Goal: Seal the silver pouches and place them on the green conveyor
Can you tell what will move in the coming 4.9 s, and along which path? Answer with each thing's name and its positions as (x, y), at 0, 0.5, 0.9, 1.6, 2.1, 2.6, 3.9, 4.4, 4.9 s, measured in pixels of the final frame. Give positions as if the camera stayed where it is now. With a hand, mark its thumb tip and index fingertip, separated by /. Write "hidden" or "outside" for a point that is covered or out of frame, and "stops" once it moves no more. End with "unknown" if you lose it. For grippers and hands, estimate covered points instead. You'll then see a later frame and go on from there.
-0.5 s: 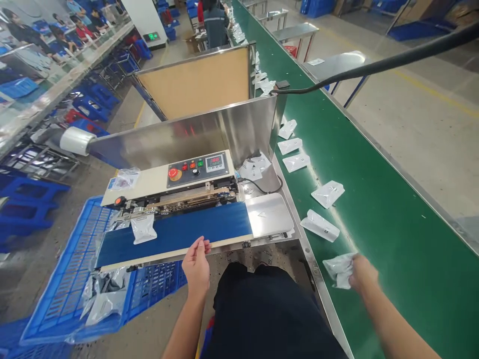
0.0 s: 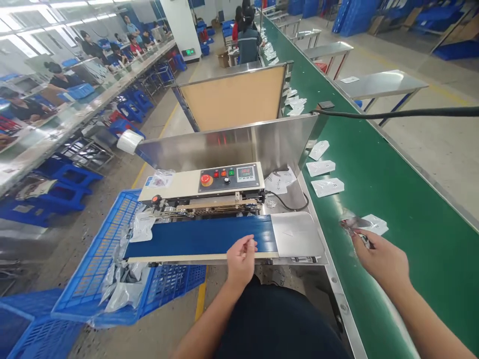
silver pouch: (359, 231) (299, 246) (294, 234) (296, 257) (299, 239) (281, 246) (232, 222) stops
silver pouch: (353, 223) (271, 231) (251, 223) (203, 227) (203, 227) (203, 227) hidden hidden hidden
silver pouch: hidden hidden (283, 225) (272, 230) (274, 225) (234, 223) (234, 223) hidden hidden
silver pouch: (374, 225) (374, 225) (374, 225) (374, 225) (374, 225) (374, 225) (374, 225) (372, 276) (348, 233)
silver pouch: (327, 186) (327, 186) (327, 186) (327, 186) (327, 186) (327, 186) (327, 186) (364, 261) (344, 230)
silver pouch: (320, 168) (320, 168) (320, 168) (320, 168) (320, 168) (320, 168) (320, 168) (320, 168) (345, 218)
left hand: (252, 240)/(255, 236) (270, 218)/(271, 232) (245, 210)/(247, 215) (263, 225)/(266, 217) (262, 211)/(260, 227) (246, 235)/(247, 232) (216, 225)/(213, 221) (224, 237)/(226, 237) (220, 247)/(222, 246)
right hand: (354, 234)/(353, 233) (288, 220)/(296, 229) (271, 206)/(276, 212) (277, 222)/(280, 224) (279, 213)/(286, 219) (264, 213)/(267, 218) (427, 303)/outside (362, 249)/(361, 249) (353, 217)/(355, 220)

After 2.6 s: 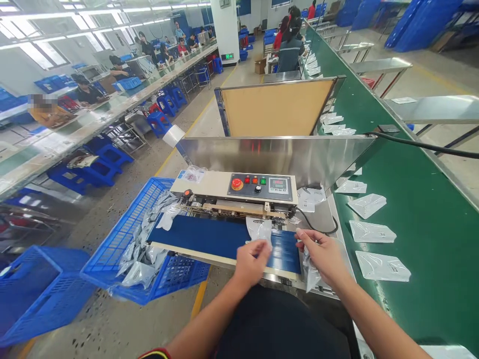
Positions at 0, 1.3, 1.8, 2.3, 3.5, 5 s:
silver pouch: (311, 269) (255, 229) (255, 229) (255, 229) hidden hidden
silver pouch: (442, 282) (442, 282) (429, 338) (404, 280) (321, 265) (303, 264)
silver pouch: (382, 266) (382, 266) outside (440, 271) (302, 253) (204, 224)
silver pouch: (372, 232) (372, 232) (372, 232) (428, 258) (278, 233) (180, 219)
left hand: (272, 247)/(272, 244) (239, 229)/(236, 224) (247, 243)/(247, 243) (242, 253)/(242, 252) (270, 223)/(271, 230) (281, 260)/(277, 248)
right hand: (295, 229)/(295, 234) outside (400, 296)/(397, 295) (395, 256)/(395, 260) (296, 225)/(300, 232) (297, 229)/(296, 235)

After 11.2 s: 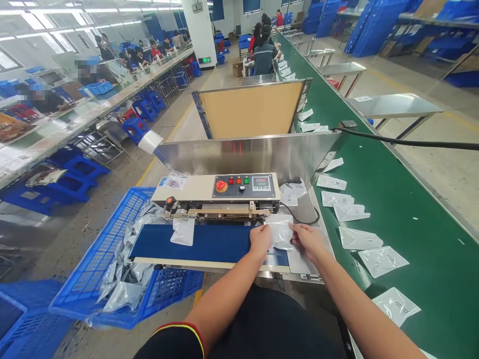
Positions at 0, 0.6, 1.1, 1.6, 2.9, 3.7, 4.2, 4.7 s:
silver pouch: (395, 306) (395, 306) outside hidden (303, 258) (313, 254) (294, 251) (282, 246)
silver pouch: (382, 261) (382, 261) (382, 261) hidden (288, 248) (286, 234) (253, 233) (253, 233)
silver pouch: (360, 238) (360, 238) (360, 238) hidden (258, 234) stops

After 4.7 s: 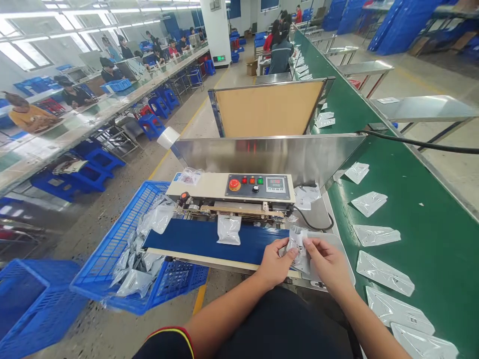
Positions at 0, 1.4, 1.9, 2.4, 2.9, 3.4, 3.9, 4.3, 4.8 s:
silver pouch: (299, 249) (269, 249) (269, 249) hidden hidden hidden hidden hidden hidden
bunch of silver pouches: hidden hidden outside outside outside (334, 273) (313, 265) (317, 274) (320, 266)
silver pouch: hidden (406, 352) (406, 352) outside outside (302, 241) (265, 234) (235, 232) (235, 232)
silver pouch: hidden outside outside outside (390, 346) (318, 254) (299, 246) (287, 243) (297, 236)
left hand: (297, 244)/(301, 243) (290, 250)/(285, 244) outside outside outside (297, 229)/(294, 242) (260, 232)/(259, 229) (284, 245)/(290, 241) (287, 226)/(283, 237)

